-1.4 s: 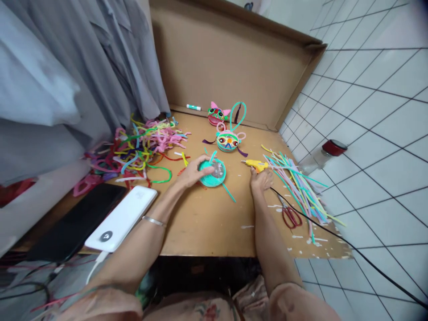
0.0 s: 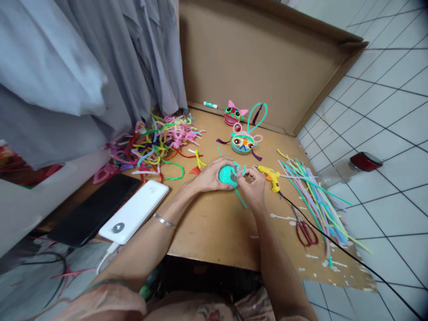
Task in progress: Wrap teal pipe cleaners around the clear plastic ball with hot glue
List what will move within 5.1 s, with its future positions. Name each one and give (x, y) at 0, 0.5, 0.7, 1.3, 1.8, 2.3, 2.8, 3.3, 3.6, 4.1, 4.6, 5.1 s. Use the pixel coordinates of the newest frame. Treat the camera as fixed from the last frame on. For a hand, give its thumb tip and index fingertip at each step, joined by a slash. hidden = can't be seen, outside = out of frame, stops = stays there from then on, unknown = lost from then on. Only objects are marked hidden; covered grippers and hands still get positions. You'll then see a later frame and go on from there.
left hand: (233, 189)/(235, 168) (232, 188)/(235, 168) (232, 188)/(235, 168) (227, 181)/(234, 168) (229, 172)/(233, 167) (226, 173)/(231, 166) (224, 171)/(229, 162) (226, 168)/(228, 168) (226, 168)/(229, 168) (222, 173)/(229, 167) stops
right hand: (239, 173)/(239, 179) (234, 176)/(234, 180) stops

